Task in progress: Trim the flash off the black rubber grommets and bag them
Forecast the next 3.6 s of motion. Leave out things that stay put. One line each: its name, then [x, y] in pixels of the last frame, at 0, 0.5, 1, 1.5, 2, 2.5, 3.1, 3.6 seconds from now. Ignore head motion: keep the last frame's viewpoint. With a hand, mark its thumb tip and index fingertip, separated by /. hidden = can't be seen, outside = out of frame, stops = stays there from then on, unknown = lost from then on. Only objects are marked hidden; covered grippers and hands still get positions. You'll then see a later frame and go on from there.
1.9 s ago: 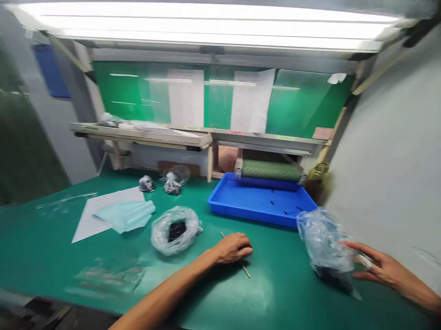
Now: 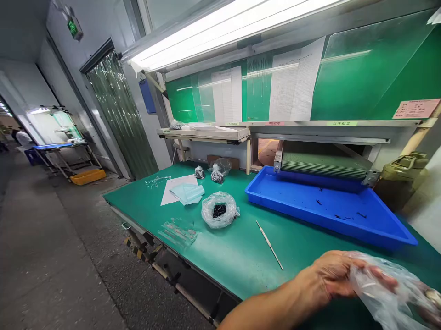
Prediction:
clear plastic bag of black grommets: [396, 295] [390, 299] [402, 288] [404, 302] [420, 309] [436, 295] [430, 291] [410, 289]
left hand: [372, 266]/[375, 269] [340, 233]/[349, 231] [357, 245]/[350, 235] [392, 288]/[368, 253] [362, 253]/[364, 252] [392, 250]/[386, 235] [383, 252]/[382, 242] unknown

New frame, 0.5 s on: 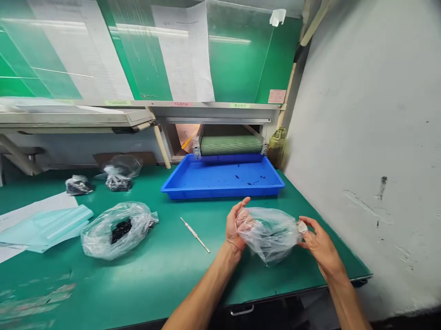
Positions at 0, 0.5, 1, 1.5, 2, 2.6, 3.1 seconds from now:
clear plastic bag of black grommets: [270, 234] [274, 223] [276, 230] [283, 229] [287, 216] [286, 215] [278, 220]
left hand: [242, 203]/[247, 198] [249, 209]/[248, 201] [270, 226]/[260, 208] [257, 210]/[258, 208] [269, 200]/[267, 191] [266, 204]/[266, 196] unknown
right hand: [296, 223]/[295, 219] [299, 220]/[299, 212] [294, 223]/[295, 214] [308, 227]/[306, 216] [300, 209]/[302, 201] [303, 209]/[306, 198] [290, 197]/[286, 190]

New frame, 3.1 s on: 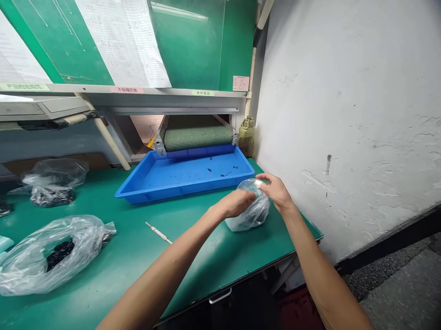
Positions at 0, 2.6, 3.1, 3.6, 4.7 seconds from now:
clear plastic bag of black grommets: [248, 207] [247, 211] [243, 208] [240, 205] [245, 199]

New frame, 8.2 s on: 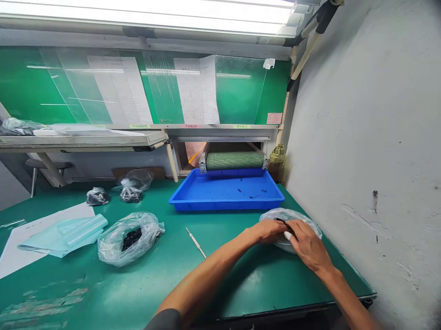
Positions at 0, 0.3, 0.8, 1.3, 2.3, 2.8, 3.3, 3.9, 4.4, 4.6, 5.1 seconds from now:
clear plastic bag of black grommets: [291, 228] [296, 230] [307, 229] stops
right hand: [292, 234]/[284, 225] [298, 239]/[291, 230] [309, 238]/[303, 233] [308, 239]/[300, 233] [287, 238]/[275, 229] [232, 231]/[231, 227] [233, 234]/[229, 225] [233, 224]/[228, 229] [231, 228]/[228, 230] [233, 222]/[228, 227] [232, 231]/[228, 234]

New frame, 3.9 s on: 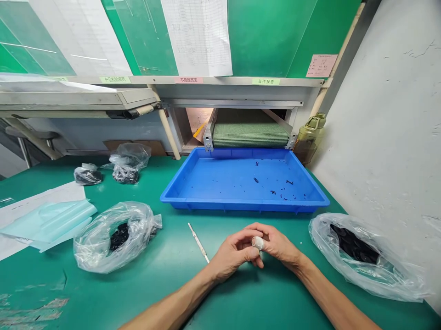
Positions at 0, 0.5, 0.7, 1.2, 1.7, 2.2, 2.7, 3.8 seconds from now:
small bunch of black rubber grommets: [273, 192] [273, 192] [273, 192] [273, 192] [278, 188] [283, 183] [293, 178] hidden
left hand: [260, 253]/[263, 238] [260, 248]/[266, 239] [257, 241]/[260, 230] [259, 181]/[261, 178] [273, 191]/[276, 188] [278, 186]/[280, 186] [290, 182]/[288, 182] unknown

